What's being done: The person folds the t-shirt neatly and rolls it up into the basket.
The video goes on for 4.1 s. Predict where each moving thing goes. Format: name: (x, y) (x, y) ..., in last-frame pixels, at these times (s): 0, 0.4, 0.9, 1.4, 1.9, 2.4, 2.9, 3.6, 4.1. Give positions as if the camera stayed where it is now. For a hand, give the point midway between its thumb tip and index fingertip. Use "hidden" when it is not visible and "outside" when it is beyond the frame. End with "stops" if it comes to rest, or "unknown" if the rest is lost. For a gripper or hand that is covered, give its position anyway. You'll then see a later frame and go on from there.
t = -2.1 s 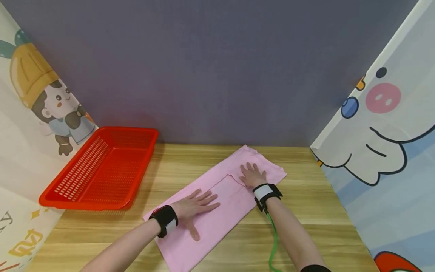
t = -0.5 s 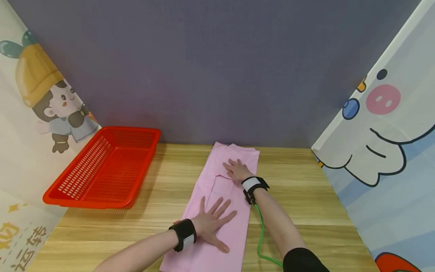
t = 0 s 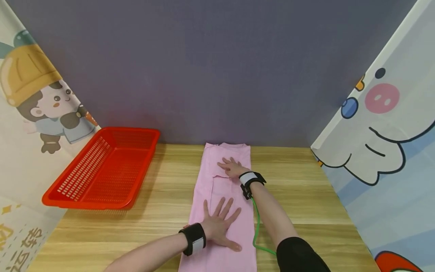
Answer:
left hand: (242, 231) (245, 229) (247, 229) (231, 215) (212, 236) (205, 263) outside outside (214, 262)
right hand: (223, 168) (221, 168) (222, 167) (235, 177) (242, 211) (253, 246) (255, 270) outside outside

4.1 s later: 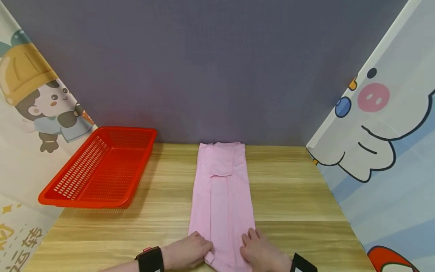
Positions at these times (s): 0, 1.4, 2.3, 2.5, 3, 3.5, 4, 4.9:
left hand: (209, 259) (206, 261) (207, 263) (208, 258) (213, 262) (215, 269) (210, 267) (210, 267)
right hand: outside outside (241, 262) (239, 256) (239, 259) (238, 261) (240, 266) (235, 260)

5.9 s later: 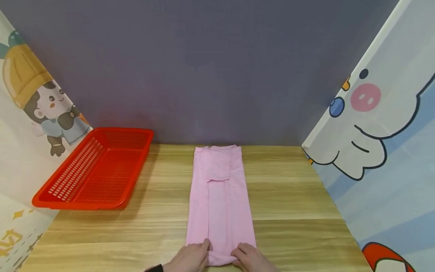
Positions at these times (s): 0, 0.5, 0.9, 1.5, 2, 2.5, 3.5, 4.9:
right hand: (232, 263) (233, 260) (230, 259) (233, 261) (234, 258) (233, 256) stops

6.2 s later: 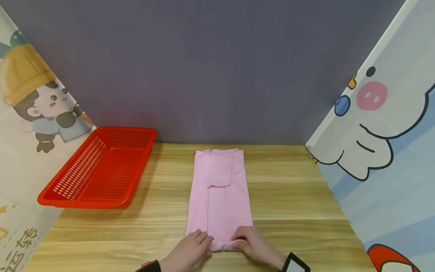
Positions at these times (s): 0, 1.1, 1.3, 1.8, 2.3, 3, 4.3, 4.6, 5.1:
left hand: (213, 249) (210, 240) (210, 240) (212, 246) (211, 244) (210, 236) (209, 233) (209, 229) (209, 228)
right hand: (233, 249) (229, 247) (231, 250) (230, 249) (231, 243) (229, 243) (226, 237) (227, 234) (228, 233)

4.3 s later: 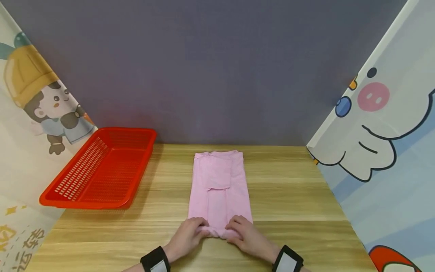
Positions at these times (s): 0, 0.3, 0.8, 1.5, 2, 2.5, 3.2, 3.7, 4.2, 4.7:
pink t-shirt: (220, 195) (220, 194) (219, 193) (220, 191) (220, 191) (219, 190) (219, 188) stops
left hand: (210, 233) (210, 230) (210, 229) (212, 230) (211, 222) (211, 223) (212, 218) (212, 211) stops
right hand: (227, 238) (228, 235) (229, 234) (231, 229) (230, 227) (230, 225) (229, 218) (230, 216) (228, 215) (230, 209)

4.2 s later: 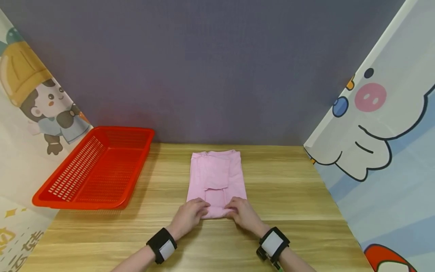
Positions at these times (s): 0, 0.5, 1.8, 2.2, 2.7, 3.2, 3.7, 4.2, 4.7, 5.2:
left hand: (210, 211) (208, 213) (209, 205) (208, 200) (208, 196) (208, 197) (206, 205) (206, 207) (206, 203) (203, 202)
right hand: (226, 215) (228, 209) (226, 204) (226, 199) (224, 200) (224, 199) (222, 203) (220, 204) (220, 206) (220, 201)

